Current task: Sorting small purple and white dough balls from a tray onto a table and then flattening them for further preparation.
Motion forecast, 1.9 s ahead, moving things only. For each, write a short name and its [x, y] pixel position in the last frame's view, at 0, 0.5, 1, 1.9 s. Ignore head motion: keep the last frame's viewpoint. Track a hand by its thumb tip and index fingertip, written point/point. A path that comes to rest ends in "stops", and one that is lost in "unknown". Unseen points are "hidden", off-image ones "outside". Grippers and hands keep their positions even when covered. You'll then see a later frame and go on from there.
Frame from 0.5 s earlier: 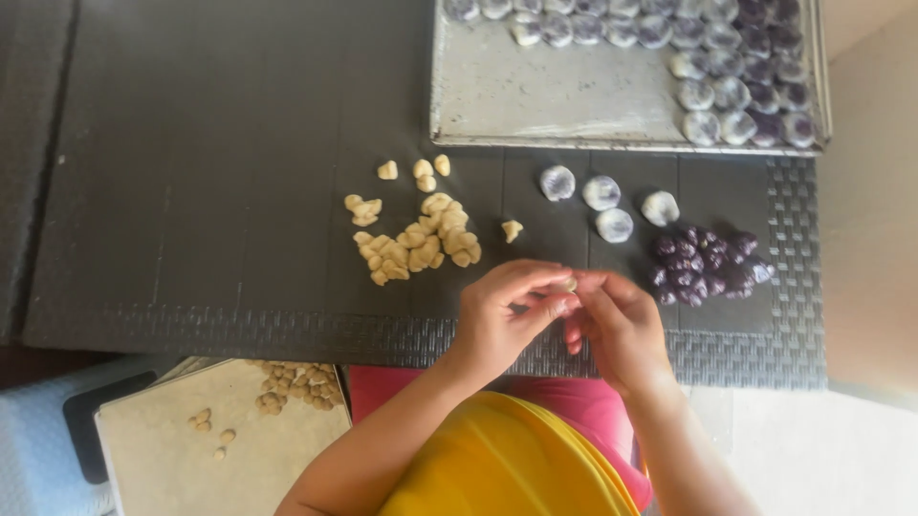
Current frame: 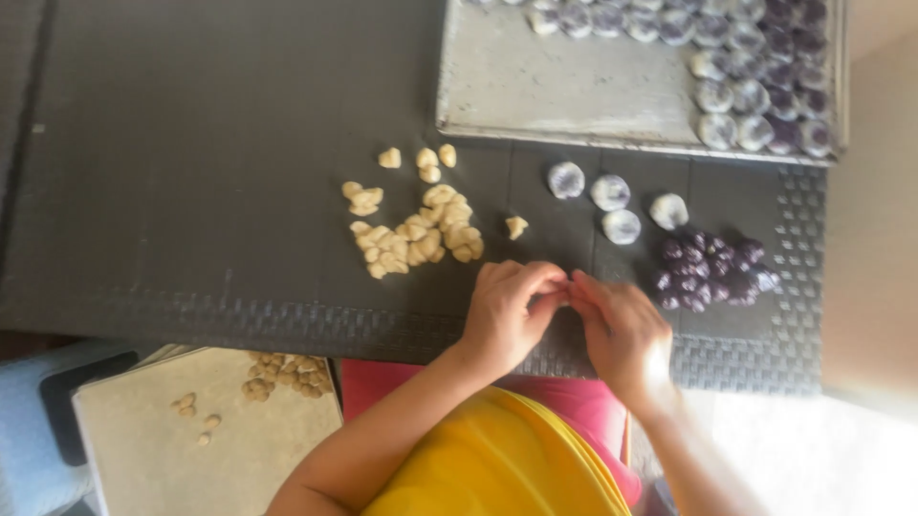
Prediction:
purple and white dough disc: [567, 293] [562, 298] [562, 306] [527, 194]
small cream dough piece: [516, 226] [516, 226] [530, 258] [553, 313]
left hand: [563, 294]/[564, 280] [534, 285]/[555, 274] [502, 285]/[511, 270] [556, 363]/[558, 289]
right hand: [575, 295]/[576, 277] [552, 302]/[566, 262] [558, 299]/[559, 283] [547, 341]/[558, 296]

